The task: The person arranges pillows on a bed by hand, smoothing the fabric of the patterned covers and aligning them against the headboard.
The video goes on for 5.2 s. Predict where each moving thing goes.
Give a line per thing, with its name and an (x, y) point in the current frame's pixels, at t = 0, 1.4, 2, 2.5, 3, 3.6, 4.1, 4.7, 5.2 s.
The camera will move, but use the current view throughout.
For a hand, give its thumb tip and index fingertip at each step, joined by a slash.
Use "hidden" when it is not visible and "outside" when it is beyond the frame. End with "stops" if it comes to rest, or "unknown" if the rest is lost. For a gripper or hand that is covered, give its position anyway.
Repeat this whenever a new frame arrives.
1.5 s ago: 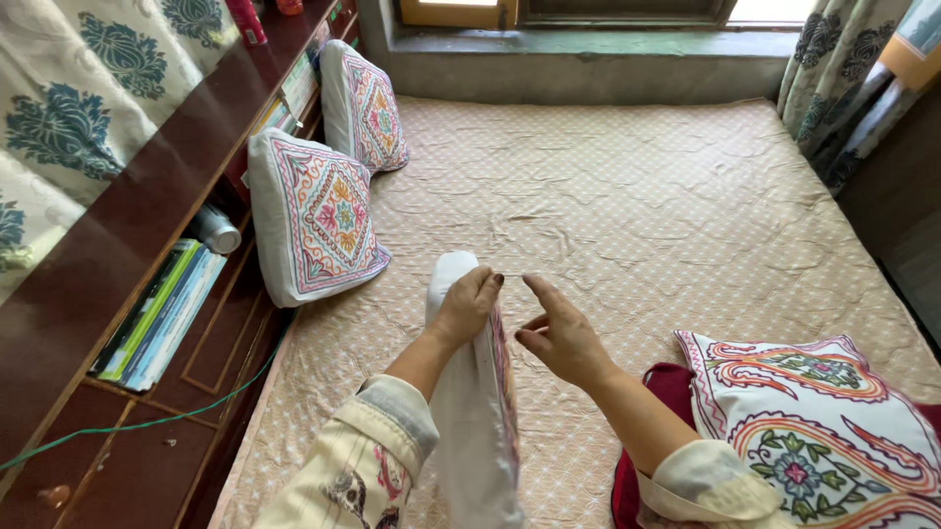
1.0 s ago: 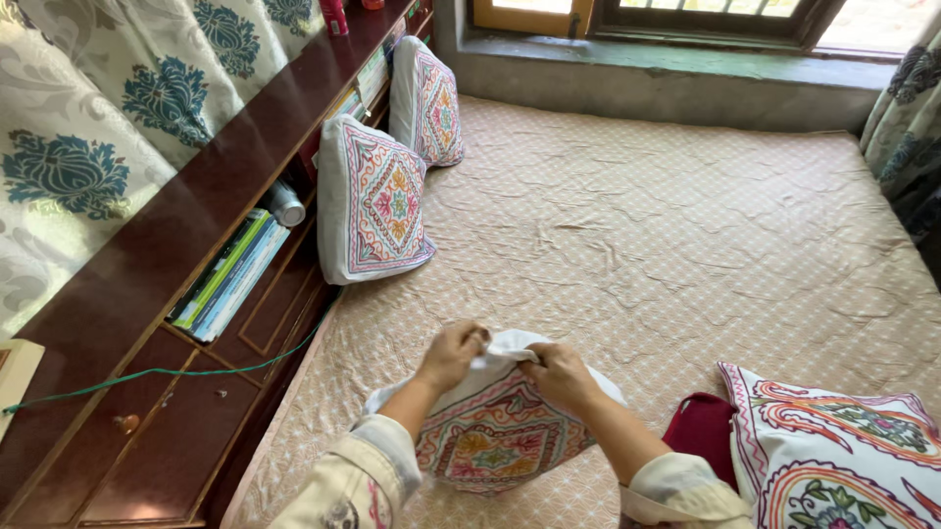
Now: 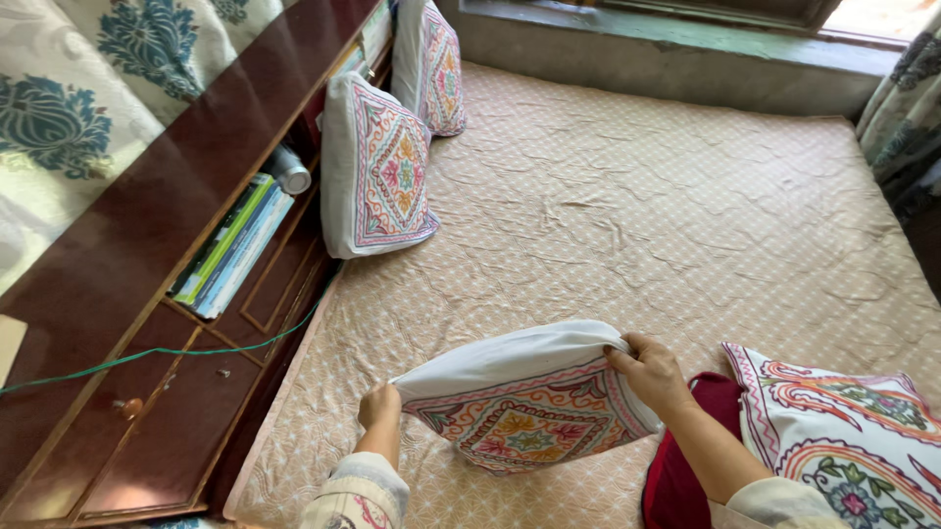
square white cushion with diamond embroidery: (522, 404) (331, 353) (331, 350) (334, 349) (329, 350) (323, 347) (319, 359) stops
left hand: (386, 383)/(385, 390) (268, 371)/(232, 351) (237, 309)/(234, 310) (244, 297)/(238, 298) (234, 275)/(230, 277) (275, 262)/(264, 229) (383, 294)/(379, 244) (574, 407)/(586, 347) outside/(789, 480)
right hand: (610, 350)/(608, 352) (237, 276)/(249, 270) (246, 265)/(251, 259) (257, 266)/(261, 256) (260, 259)/(257, 248) (377, 244)/(379, 204) (514, 297)/(530, 251) (742, 441)/(779, 393) outside

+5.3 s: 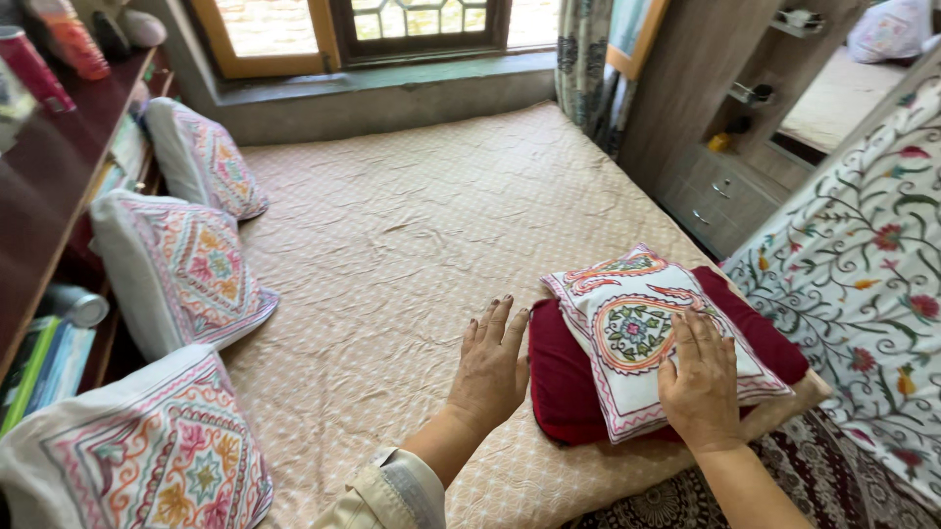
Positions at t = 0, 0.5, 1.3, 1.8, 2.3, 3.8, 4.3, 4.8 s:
white pillow with orange paisley embroidery: (654, 331) (654, 331) (641, 329) (651, 281) (490, 266) (394, 351) stops
left hand: (524, 360)/(521, 311) (557, 357)/(561, 313) (615, 370)/(618, 336) (570, 351)/(560, 323) (418, 336)/(404, 311) (358, 371)/(339, 360) stops
right hand: (667, 360)/(679, 317) (696, 387)/(722, 354) (672, 397)/(728, 424) (670, 282)/(685, 271) (523, 253)/(529, 231) (435, 298)/(439, 283) (438, 323)/(441, 304) (453, 362)/(464, 343)

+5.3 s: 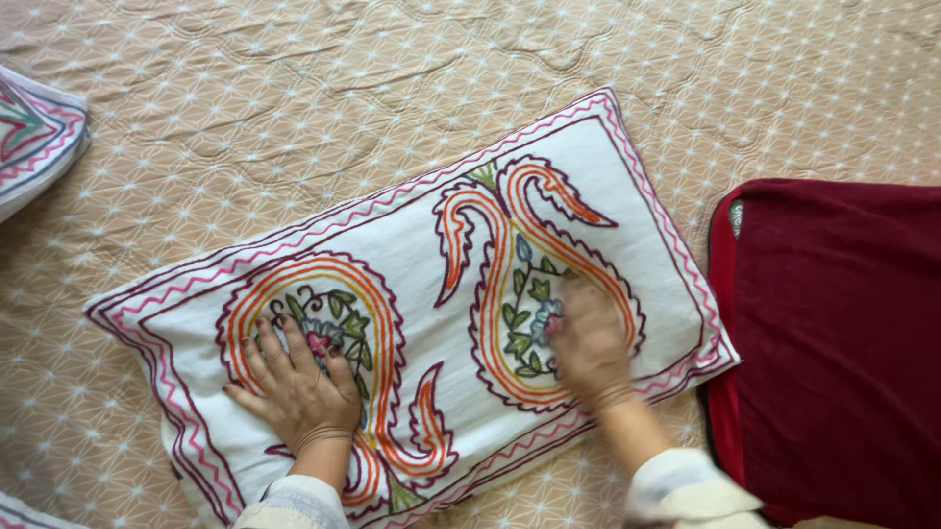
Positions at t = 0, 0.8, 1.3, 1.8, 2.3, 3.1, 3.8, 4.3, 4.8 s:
left hand: (331, 354)/(283, 320) (340, 353)/(291, 320) (347, 355)/(296, 319) (349, 354)/(298, 318) (346, 344)/(296, 310) (337, 333)/(294, 292) (398, 377)/(356, 335) (398, 385)/(361, 339) (399, 384)/(364, 339)
right hand: (557, 328)/(565, 288) (525, 220)/(549, 173) (562, 126)/(580, 103) (514, 129)/(533, 103) (429, 292)/(432, 249) (431, 294)/(429, 254) (429, 302)/(430, 260) (642, 318)/(689, 287) (631, 213)/(661, 181)

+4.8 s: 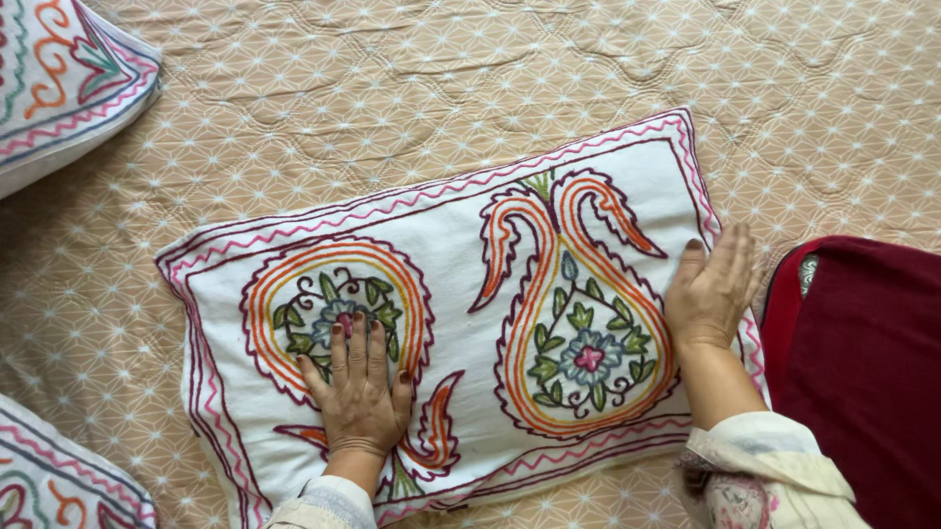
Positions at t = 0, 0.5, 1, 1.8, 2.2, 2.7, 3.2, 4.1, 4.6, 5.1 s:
left hand: (401, 376)/(375, 325) (402, 374)/(375, 326) (399, 376)/(372, 325) (390, 377)/(365, 324) (386, 381)/(362, 330) (396, 385)/(372, 329) (405, 379)/(378, 328) (410, 382)/(383, 334) (406, 389)/(382, 334) (226, 268)/(189, 238)
right hand: (670, 241)/(710, 211) (607, 173)/(633, 142) (600, 196)/(634, 162) (542, 417)/(573, 375) (452, 450)/(470, 401) (474, 411)/(481, 355) (505, 336)/(506, 282) (577, 153)/(601, 118) (466, 314)/(481, 269) (467, 312)/(474, 270)

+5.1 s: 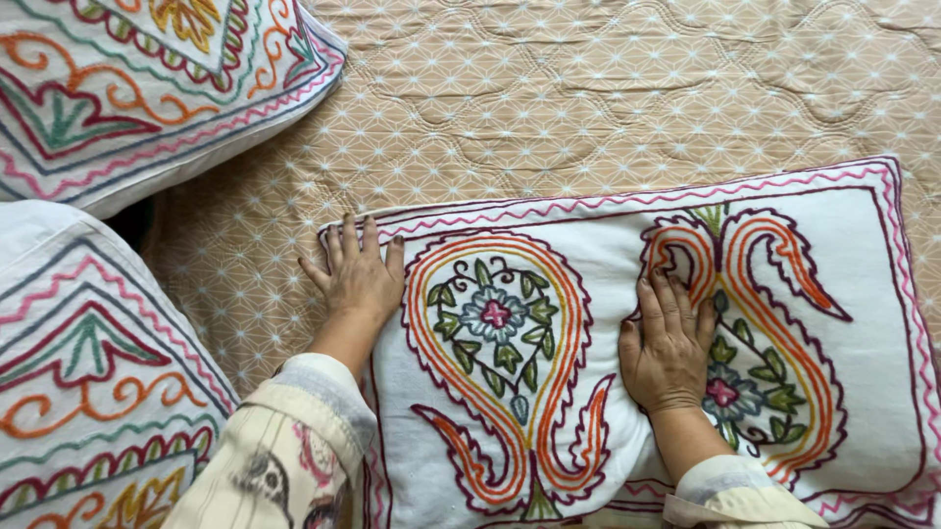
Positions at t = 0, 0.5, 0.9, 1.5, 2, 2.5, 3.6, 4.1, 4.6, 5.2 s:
white pillow with orange paisley embroidery: (625, 345) (625, 345) (625, 345) (663, 410) hidden hidden hidden hidden hidden hidden
left hand: (407, 238)/(375, 204) (411, 317)/(375, 276) (490, 387)/(457, 332) (569, 487)/(526, 403) unknown
right hand: (630, 323)/(646, 282) (633, 326)/(648, 284) (666, 363)/(680, 318) outside unknown

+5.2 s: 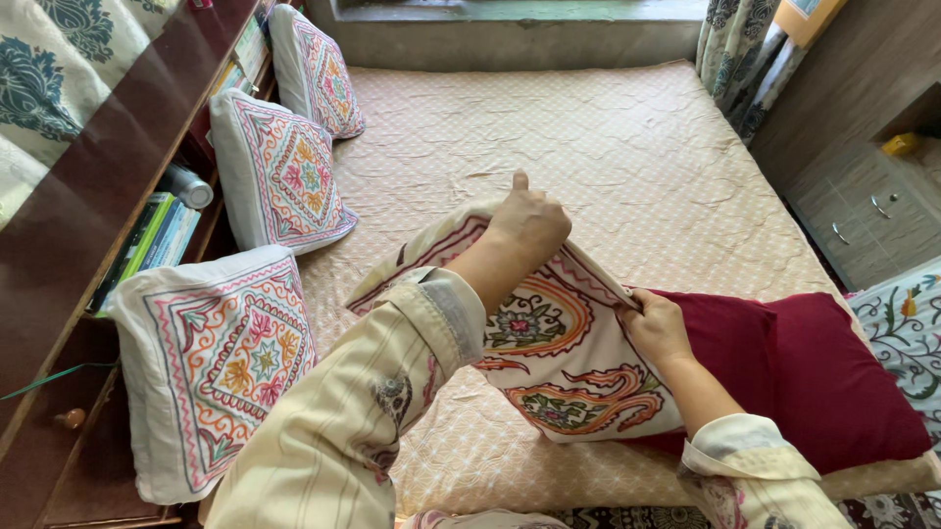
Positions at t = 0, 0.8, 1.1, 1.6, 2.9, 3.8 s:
white pillow with orange paisley embroidery: (551, 338) (589, 337) (581, 342) (555, 290) (476, 329) (483, 341)
left hand: (553, 227)/(548, 227) (599, 199)/(603, 189) (618, 220)/(605, 188) (465, 179)/(460, 189) (444, 362)/(444, 347) (456, 355)/(458, 346)
right hand: (617, 304)/(622, 299) (643, 243)/(639, 233) (624, 215)/(618, 211) (668, 127)/(666, 124) (523, 352)/(515, 340) (540, 357)/(539, 353)

